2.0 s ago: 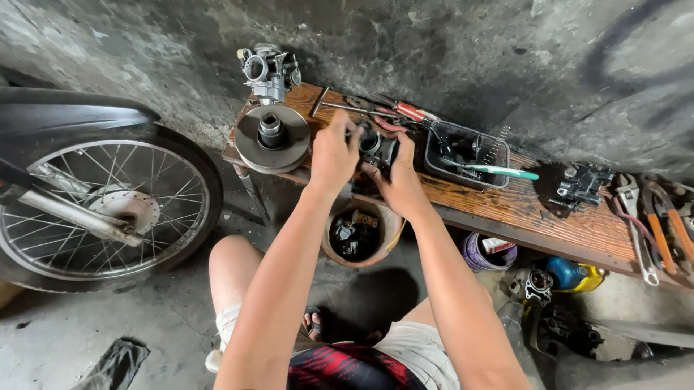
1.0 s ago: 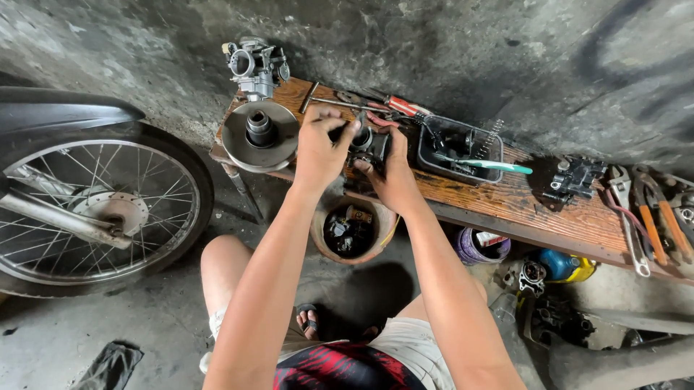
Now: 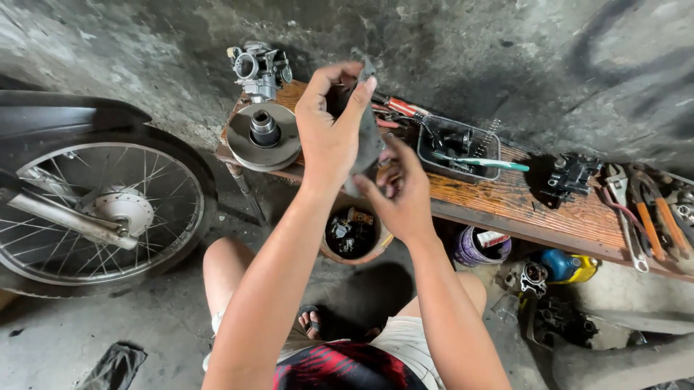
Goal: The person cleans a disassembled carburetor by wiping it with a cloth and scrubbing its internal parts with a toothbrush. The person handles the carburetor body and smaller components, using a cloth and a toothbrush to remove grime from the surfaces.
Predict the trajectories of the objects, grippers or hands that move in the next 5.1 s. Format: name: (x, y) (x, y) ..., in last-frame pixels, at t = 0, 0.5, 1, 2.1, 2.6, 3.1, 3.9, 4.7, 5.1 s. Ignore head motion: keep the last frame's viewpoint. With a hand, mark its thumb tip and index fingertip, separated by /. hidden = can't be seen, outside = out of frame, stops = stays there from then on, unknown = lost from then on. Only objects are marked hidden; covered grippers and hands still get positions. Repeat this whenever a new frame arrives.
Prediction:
open silver carburetor body: (371, 150) (369, 157) (369, 157) (385, 148) (387, 143) (380, 142) (369, 141) stops
dirty gray cloth: (362, 128) (376, 135) (265, 118) (278, 132) stops
green and white toothbrush: (491, 164) (491, 164) (491, 164) (491, 164) (511, 169) (508, 171) (505, 172) (541, 171) (546, 177)
left hand: (370, 87)/(361, 71) (361, 143)/(370, 136) (307, 135)/(296, 129) (388, 164)/(379, 126) (399, 167)/(361, 115) (402, 171)/(357, 118) (384, 161)/(346, 110) (479, 171)/(481, 165) (476, 178)/(480, 174)
right hand: (359, 185)/(383, 137) (374, 138)/(368, 130) (440, 173)/(445, 170) (547, 186)/(562, 189) (535, 167)/(532, 179) (546, 173)/(523, 175) (521, 181)/(519, 178) (565, 184)/(552, 180) (569, 188)/(555, 183)

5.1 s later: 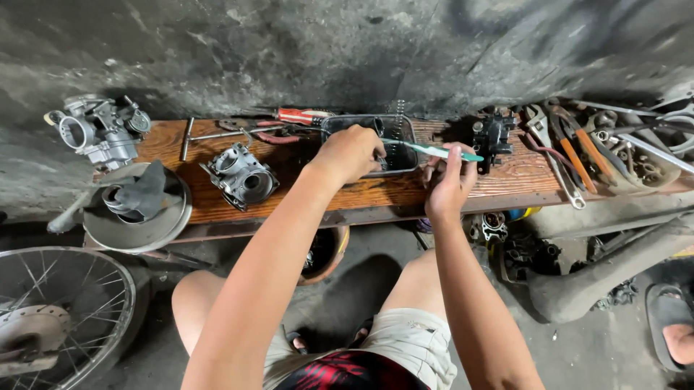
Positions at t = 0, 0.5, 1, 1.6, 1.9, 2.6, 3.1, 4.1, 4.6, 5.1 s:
green and white toothbrush: (432, 151) (425, 157) (417, 157) (415, 145) (409, 147) (410, 141) (407, 148) (409, 152) (413, 144) (418, 149)
small silver carburetor cover: hidden (361, 139) (353, 149) (354, 148) (351, 150) (354, 146) (354, 147) (356, 145) (354, 146) (349, 148)
left hand: (375, 166)/(379, 160) (356, 150)/(361, 126) (355, 158)/(353, 140) (354, 156)/(351, 140) stops
right hand: (463, 148)/(451, 146) (456, 146)/(443, 150) (447, 146)/(436, 151) (449, 143)/(440, 142) (440, 144)/(433, 144) (441, 142)/(432, 142) (438, 144)/(431, 145) (441, 146)/(435, 147) (443, 144)/(438, 144) (449, 145)/(443, 147)

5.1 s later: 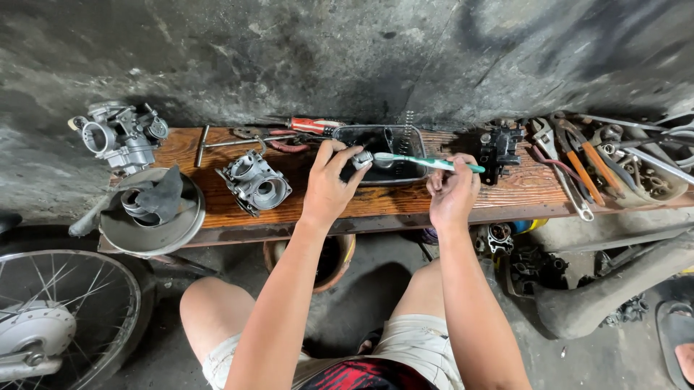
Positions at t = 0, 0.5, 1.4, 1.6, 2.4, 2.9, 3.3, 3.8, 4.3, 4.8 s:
green and white toothbrush: (429, 161) (428, 160) (412, 159) (419, 158) (414, 161) (412, 161) (417, 160) (425, 168) (424, 168) (428, 144)
right hand: (460, 157)/(453, 160) (459, 159)/(450, 160) (441, 159)/(433, 159) (451, 158)/(443, 158) (446, 159)/(436, 160) (444, 159)/(434, 160) (448, 159)/(438, 160) (453, 159)/(443, 163) (447, 159)/(438, 164) (464, 142)/(454, 140)

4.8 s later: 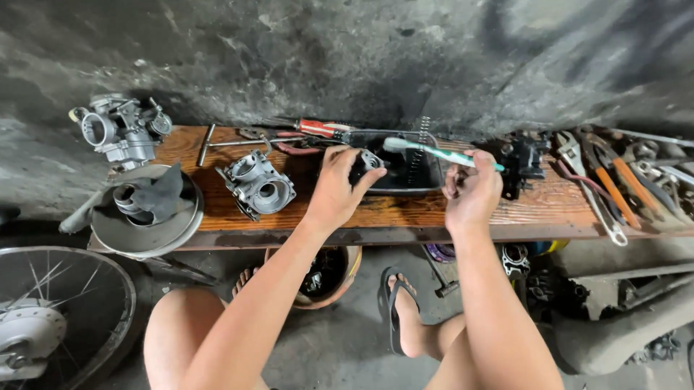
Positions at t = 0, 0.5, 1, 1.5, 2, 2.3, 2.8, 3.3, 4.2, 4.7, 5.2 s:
green and white toothbrush: (445, 154) (428, 159) (432, 149) (430, 158) (434, 169) (435, 169) (445, 172) (453, 160) (438, 161) (431, 169) (435, 165)
left hand: (383, 172)/(367, 161) (374, 164)/(369, 164) (369, 165)/(378, 162) (372, 168)/(378, 157) (375, 172)/(369, 146) (375, 172)/(364, 145) (376, 171)/(365, 141) (374, 171)/(362, 145) (381, 172)/(355, 133) (383, 172)/(369, 146) (376, 168)/(362, 152)
right hand: (484, 153)/(473, 151) (466, 156)/(449, 155) (468, 155)/(453, 148) (468, 157)/(450, 155) (474, 162)/(458, 162) (470, 164)/(457, 164) (469, 159)/(455, 163) (493, 157)/(477, 154) (478, 161)/(461, 156) (470, 165)/(454, 163) (477, 165)/(460, 161)

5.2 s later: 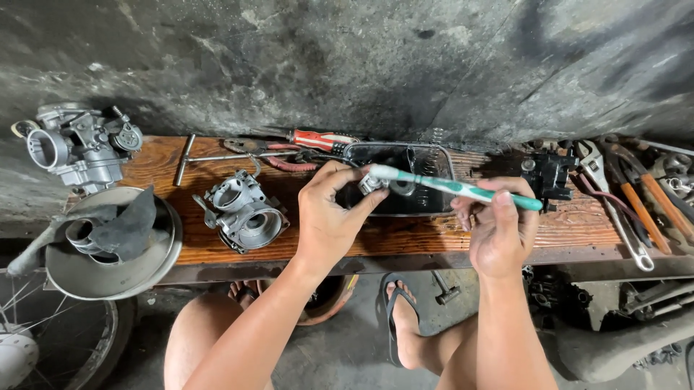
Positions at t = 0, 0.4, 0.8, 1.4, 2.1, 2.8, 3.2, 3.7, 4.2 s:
green and white toothbrush: (455, 187) (453, 187) (451, 189) (463, 185) (447, 193) (450, 189) (441, 194) (448, 200) (462, 187)
left hand: (386, 191)/(371, 171) (383, 188)/(373, 172) (382, 189)/(370, 173) (385, 190)/(370, 176) (385, 190)/(361, 182) (383, 190)/(365, 176) (382, 189)/(365, 176) (380, 188)/(364, 173) (381, 189)/(369, 172)
right hand: (507, 192)/(484, 184) (501, 191)/(482, 183) (498, 194)/(479, 185) (513, 193)/(491, 182) (491, 196)/(472, 189) (491, 192)/(475, 186) (481, 196)/(467, 192) (467, 188)/(456, 193) (511, 186)/(492, 180)

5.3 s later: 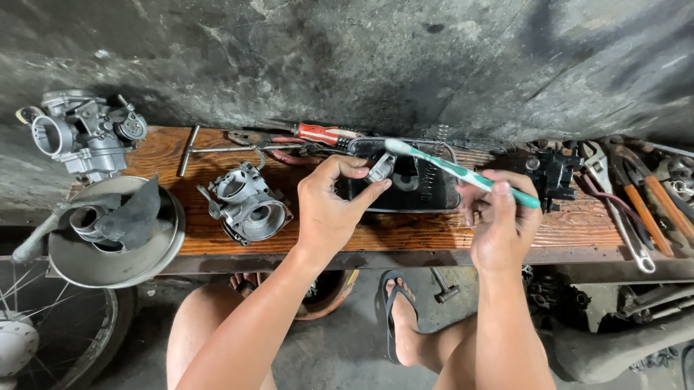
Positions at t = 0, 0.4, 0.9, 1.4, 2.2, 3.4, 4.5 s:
green and white toothbrush: (462, 173) (456, 179) (453, 187) (465, 184) (467, 177) (462, 179) (451, 189)
left hand: (386, 182)/(363, 177) (384, 181)/(361, 176) (383, 181)/(361, 178) (382, 180)/(359, 175) (387, 177)/(371, 151) (395, 184)/(374, 148) (387, 180)/(380, 169)
right hand: (506, 182)/(490, 175) (498, 186)/(484, 179) (502, 187)/(482, 183) (510, 186)/(492, 181) (509, 183)/(492, 177) (508, 178)/(491, 176) (471, 176)/(469, 169)

